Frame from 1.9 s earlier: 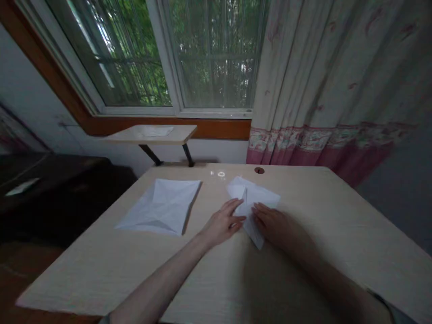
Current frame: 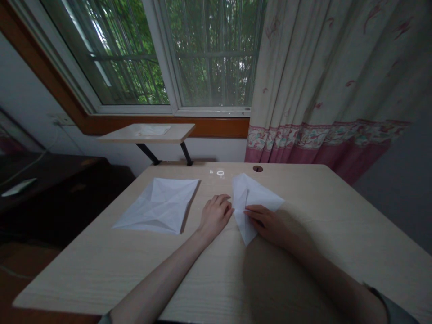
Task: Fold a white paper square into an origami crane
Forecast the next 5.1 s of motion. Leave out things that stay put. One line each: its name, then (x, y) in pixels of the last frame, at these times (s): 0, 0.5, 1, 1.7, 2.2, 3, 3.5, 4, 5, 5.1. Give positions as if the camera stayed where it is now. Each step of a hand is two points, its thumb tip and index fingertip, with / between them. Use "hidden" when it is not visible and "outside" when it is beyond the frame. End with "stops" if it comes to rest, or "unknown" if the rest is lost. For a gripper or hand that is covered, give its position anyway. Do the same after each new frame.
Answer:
left hand: (232, 209)/(231, 210) (232, 210)/(230, 212) (235, 217)/(232, 215) (239, 226)/(234, 224) (242, 237)/(233, 230) (244, 247)/(233, 232) (245, 249)/(233, 232) (245, 232)/(235, 227) (245, 228)/(245, 223) (244, 228)/(246, 220)
right hand: (254, 220)/(242, 214) (253, 220)/(242, 214) (254, 220)/(243, 214) (254, 220)/(243, 214) (254, 219)/(243, 214) (254, 219)/(243, 214) (254, 220)/(243, 214) (256, 215)/(244, 210) (260, 213)/(251, 203) (259, 213)/(250, 203)

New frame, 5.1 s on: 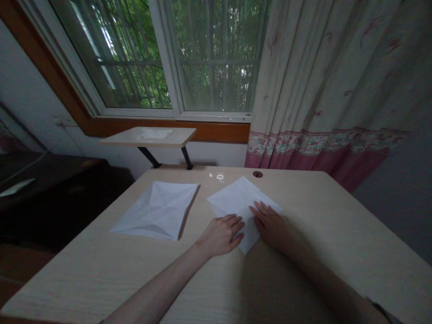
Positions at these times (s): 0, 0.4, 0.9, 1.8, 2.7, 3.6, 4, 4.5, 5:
left hand: (243, 235)/(245, 226) (246, 240)/(244, 219) (247, 248)/(243, 217) (234, 219)/(237, 216) (234, 218)/(235, 218) (242, 234)/(241, 235) (240, 233)/(245, 230) (239, 233)/(243, 221) (238, 233)/(247, 220)
right hand: (258, 219)/(249, 209) (258, 218)/(252, 209) (260, 216)/(253, 211) (255, 220)/(254, 209) (261, 206)/(272, 192) (258, 208)/(265, 206) (256, 213)/(257, 208) (257, 218)/(250, 210) (256, 220)/(250, 209)

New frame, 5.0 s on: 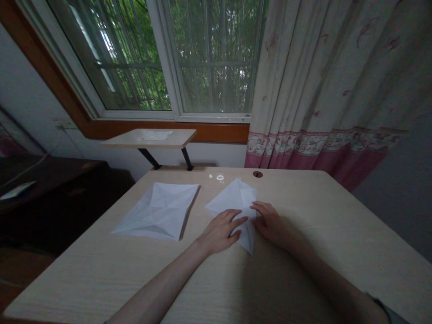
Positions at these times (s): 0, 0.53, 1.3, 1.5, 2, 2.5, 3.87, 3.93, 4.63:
right hand: (257, 219)/(250, 208) (262, 213)/(256, 211) (263, 211)/(263, 216) (263, 211)/(263, 217) (261, 211)/(264, 215) (259, 211)/(264, 214) (257, 226)/(260, 233) (257, 227)/(260, 233) (255, 240)/(261, 245)

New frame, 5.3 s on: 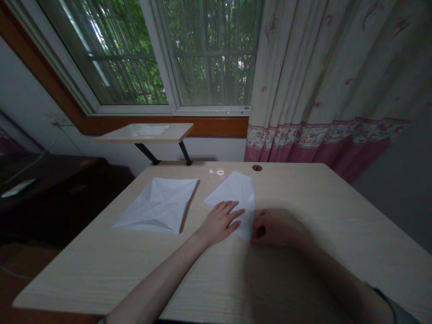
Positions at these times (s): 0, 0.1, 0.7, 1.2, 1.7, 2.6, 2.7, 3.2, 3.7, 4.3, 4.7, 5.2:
left hand: (239, 222)/(246, 212) (239, 222)/(246, 212) (239, 222)/(245, 212) (237, 222)/(246, 212) (237, 223)/(245, 213) (239, 220)/(245, 211) (240, 222)/(245, 215) (248, 252)/(251, 223) (248, 251)/(252, 222) (244, 224)/(245, 218) (238, 214)/(239, 214) (224, 202)/(225, 203)
right hand: (255, 241)/(258, 244) (255, 243)/(258, 244) (255, 240)/(257, 241) (255, 215)/(255, 222) (262, 205)/(261, 210) (258, 207)/(253, 206) (261, 208)/(253, 204) (263, 204)/(256, 198) (261, 204)/(253, 204) (258, 205)/(253, 205) (256, 206)/(251, 208) (255, 210)/(252, 213)

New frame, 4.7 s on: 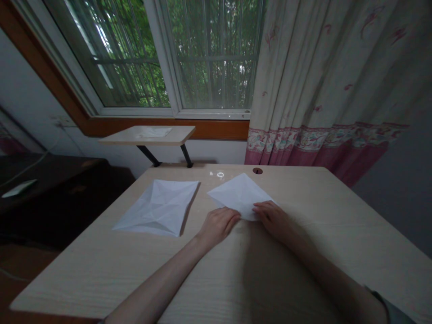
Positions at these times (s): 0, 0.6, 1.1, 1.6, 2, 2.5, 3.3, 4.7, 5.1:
white folded origami paper: (241, 196) (238, 197) (238, 196) (239, 197) (238, 195) (239, 194) (242, 196) (255, 206) (257, 206)
left hand: (239, 217)/(240, 217) (225, 205)/(226, 206) (234, 223)/(242, 221) (242, 234)/(250, 233) (243, 230)/(252, 221) (242, 225)/(246, 216) (238, 220)/(242, 214) (243, 231)/(249, 222) (243, 232)/(249, 223)
right hand: (256, 210)/(251, 211) (256, 213)/(252, 216) (258, 210)/(254, 212) (259, 212)/(251, 206) (259, 213)/(251, 204) (259, 213)/(250, 207) (255, 219)/(244, 210) (257, 214)/(257, 217) (259, 215)/(258, 218)

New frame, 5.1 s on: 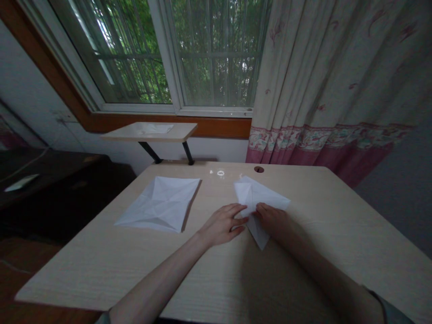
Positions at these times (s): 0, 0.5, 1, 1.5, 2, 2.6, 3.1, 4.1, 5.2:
left hand: (244, 229)/(249, 221) (242, 224)/(245, 223) (240, 217)/(237, 217) (237, 217)/(234, 217) (240, 221)/(234, 220) (245, 233)/(234, 229) (247, 242)/(236, 234) (254, 262)/(240, 245) (248, 227)/(245, 227)

